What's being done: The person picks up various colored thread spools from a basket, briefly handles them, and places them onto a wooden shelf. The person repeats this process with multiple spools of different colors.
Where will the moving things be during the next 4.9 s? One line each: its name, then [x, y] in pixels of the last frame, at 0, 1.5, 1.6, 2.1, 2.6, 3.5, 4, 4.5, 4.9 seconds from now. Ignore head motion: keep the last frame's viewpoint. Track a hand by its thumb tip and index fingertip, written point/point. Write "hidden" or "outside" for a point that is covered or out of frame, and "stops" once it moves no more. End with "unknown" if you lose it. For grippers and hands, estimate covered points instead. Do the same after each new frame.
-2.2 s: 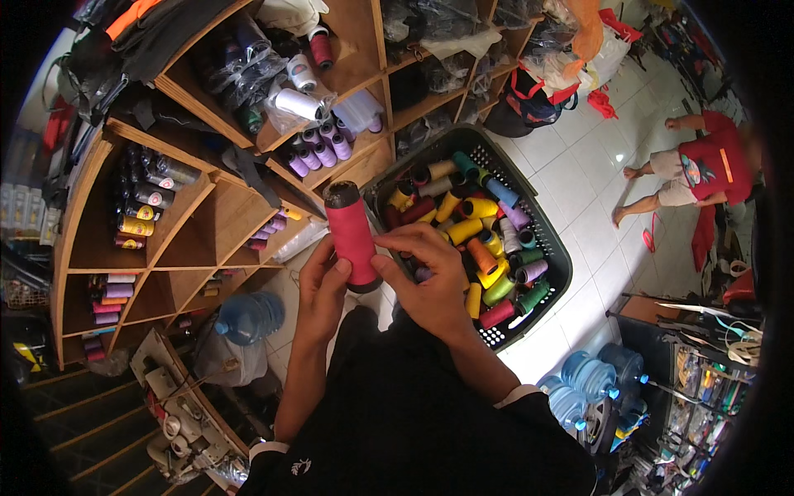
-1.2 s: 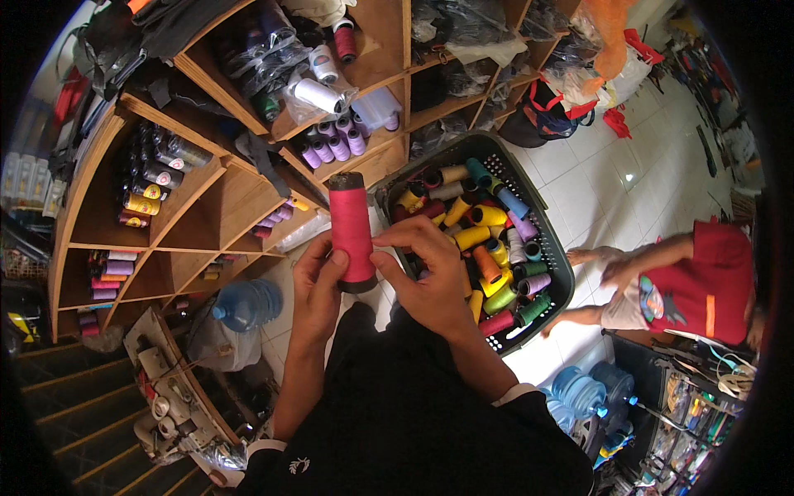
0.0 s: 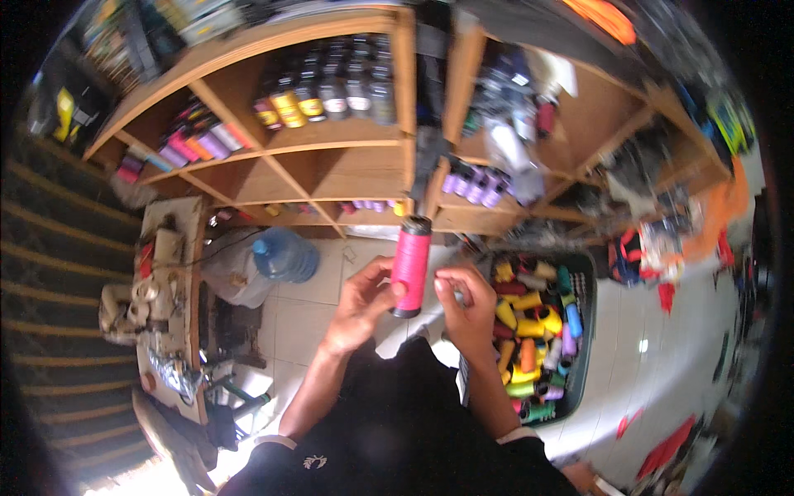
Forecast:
pink thread spool: [411, 267] [148, 188] [149, 176] [157, 146] stops
left hand: [402, 286]/[407, 265] [147, 197]/[142, 193] [147, 185]/[142, 182] [155, 157]/[151, 152] [156, 153]/[156, 148] [137, 181]/[135, 187] [141, 178]/[138, 181] stops
right hand: [437, 284]/[440, 276] [150, 200]/[152, 185] [149, 189]/[153, 174] [150, 157]/[159, 144] [156, 153]/[163, 139] [152, 162]/[155, 151] [154, 160]/[155, 148] [158, 158]/[159, 145] [157, 163]/[157, 154]

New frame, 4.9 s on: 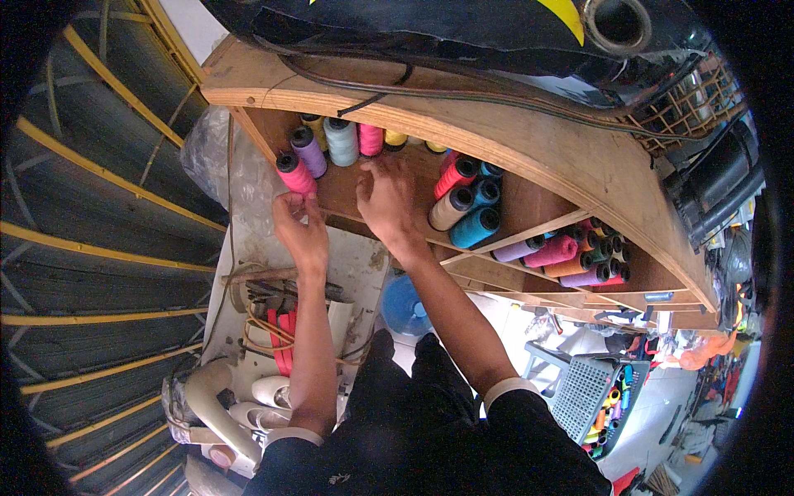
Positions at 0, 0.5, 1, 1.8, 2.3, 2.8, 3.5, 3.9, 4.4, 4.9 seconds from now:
yellow thread spool: hidden hidden hidden [584, 439] [584, 439] [584, 439] [574, 433] [631, 428] [661, 415] [666, 416]
left hand: [310, 196]/[302, 199] [305, 199]/[299, 200] [335, 234]/[332, 235] [411, 355]/[407, 357] [479, 365]/[475, 364] [518, 345]/[519, 341] [496, 378]/[495, 378] [621, 412]/[620, 406] [652, 416]/[647, 410] [655, 416]/[651, 411]
right hand: [365, 182]/[368, 163] [345, 190]/[348, 168] [372, 281]/[372, 268] [453, 437]/[450, 438] [489, 437]/[489, 435] [577, 443]/[578, 441] [569, 430]/[567, 436] [626, 434]/[625, 424] [651, 425]/[656, 418] [656, 425]/[659, 423]

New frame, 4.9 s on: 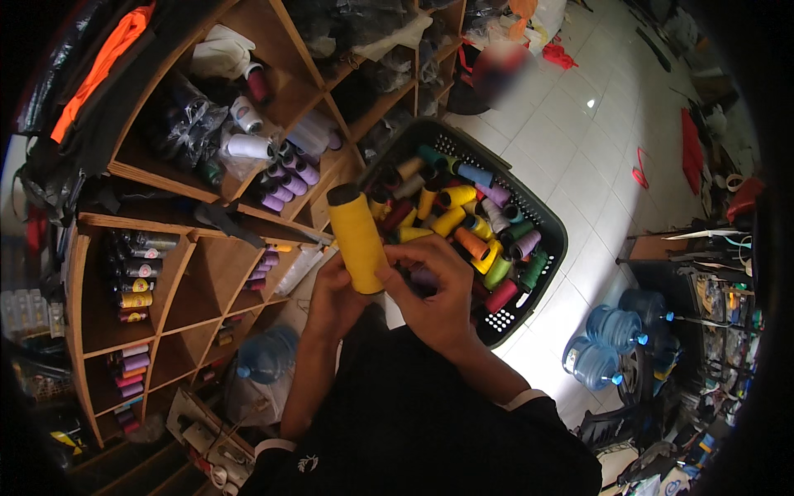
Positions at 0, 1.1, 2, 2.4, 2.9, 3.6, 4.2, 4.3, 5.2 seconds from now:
yellow thread spool: [357, 239] [345, 254] [327, 251] [326, 246] [335, 238] [338, 240] [341, 247] [344, 249] [367, 256]
left hand: [344, 273]/[374, 241] [333, 290]/[347, 246] [302, 272]/[335, 242] [318, 278]/[339, 249] [336, 264]/[332, 241] [310, 262]/[342, 241] [328, 269]/[339, 234] [324, 265]/[344, 235] [347, 280]/[361, 249]
right hand: [386, 268]/[390, 252] [378, 273]/[381, 265] [368, 270]/[369, 245] [386, 268]/[392, 267] [393, 281]/[398, 278] [373, 268]/[377, 267] [363, 283]/[372, 273] [363, 284]/[373, 264] [380, 292]/[380, 241]

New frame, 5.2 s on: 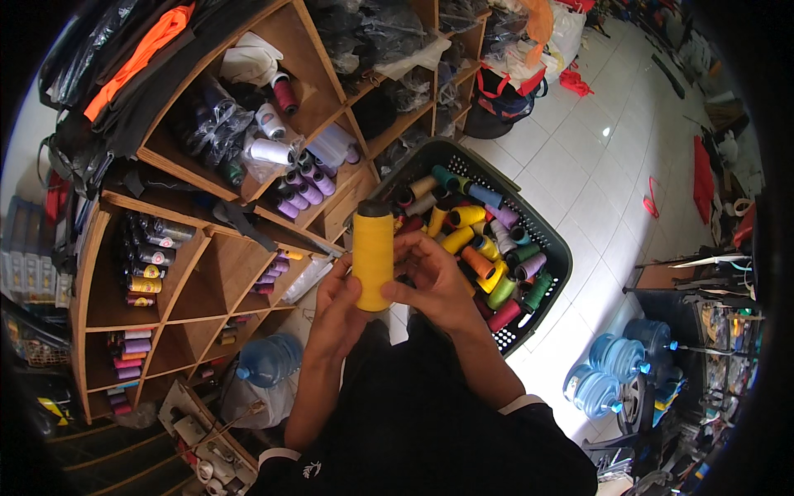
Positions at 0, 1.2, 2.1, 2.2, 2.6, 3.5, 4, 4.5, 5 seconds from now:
yellow thread spool: [373, 255] [356, 245] [294, 288] [289, 291] [220, 372] [168, 432] [134, 404] [117, 370] [118, 357]
left hand: [353, 278]/[369, 253] [351, 282]/[362, 246] [308, 318]/[282, 297] [302, 321]/[276, 301] [230, 393]/[214, 384] [175, 434]/[168, 435] [139, 408]/[134, 407] [125, 377]/[119, 373] [125, 364]/[122, 359]
right hand: [383, 292]/[388, 245] [393, 287]/[396, 259] [317, 312]/[310, 289] [313, 315]/[305, 291] [238, 382]/[225, 366] [173, 432]/[163, 425] [143, 415]/[133, 398] [119, 393]/[121, 365] [117, 383]/[121, 357]

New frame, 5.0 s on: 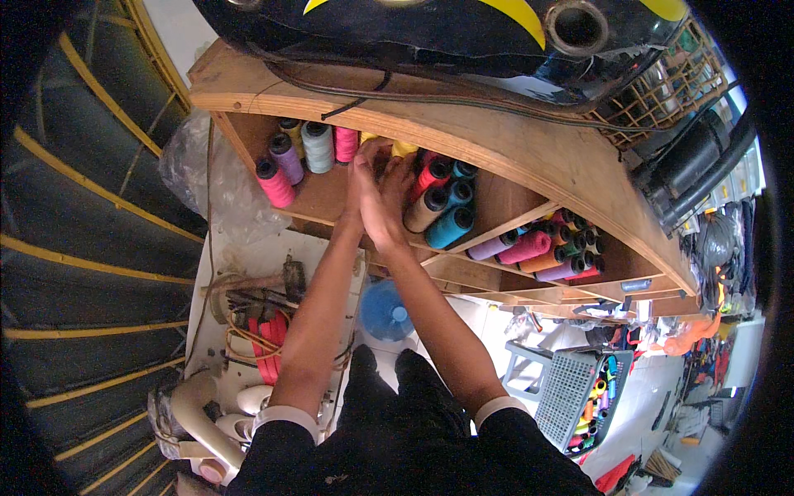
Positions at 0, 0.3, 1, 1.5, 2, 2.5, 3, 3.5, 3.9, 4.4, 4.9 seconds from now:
yellow thread spool with loose strands: [589, 358] [589, 358] [589, 358] [589, 358] [589, 358] [589, 358] [589, 358] [589, 358] [589, 358] [586, 356] [618, 379]
left hand: [389, 164]/[388, 151] [387, 166]/[389, 157] [363, 176]/[366, 169] [391, 319]/[394, 320] [366, 362]/[361, 360] [416, 345]/[411, 342] [515, 328]/[508, 328] [489, 372]/[486, 375] [452, 406]/[444, 409] [485, 404]/[478, 406] [609, 383]/[608, 376]
right hand: [355, 161]/[404, 154] [354, 161]/[410, 156] [363, 204]/[377, 190] [429, 375]/[430, 377] [460, 424]/[453, 429] [493, 432]/[483, 434] [557, 417]/[553, 419] [580, 385]/[583, 383] [580, 369]/[589, 366] [579, 356]/[582, 354] [609, 391]/[606, 387]

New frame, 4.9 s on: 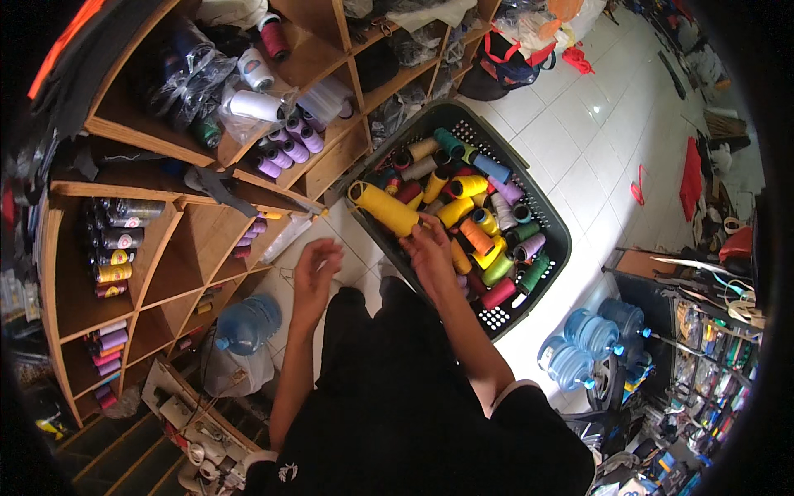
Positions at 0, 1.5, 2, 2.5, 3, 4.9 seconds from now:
yellow thread spool with loose strands: [386, 210] [352, 334] [338, 364] [329, 379] [328, 403] [308, 353]
left hand: [336, 259]/[333, 245] [357, 347]/[342, 285] [358, 384]/[305, 271] [366, 390]/[321, 316] [356, 424]/[315, 320] [329, 343]/[275, 305]
right hand: [417, 227]/[420, 215] [375, 343]/[360, 279] [366, 363]/[367, 316] [353, 393]/[357, 332] [361, 376]/[358, 362] [333, 335]/[333, 283]

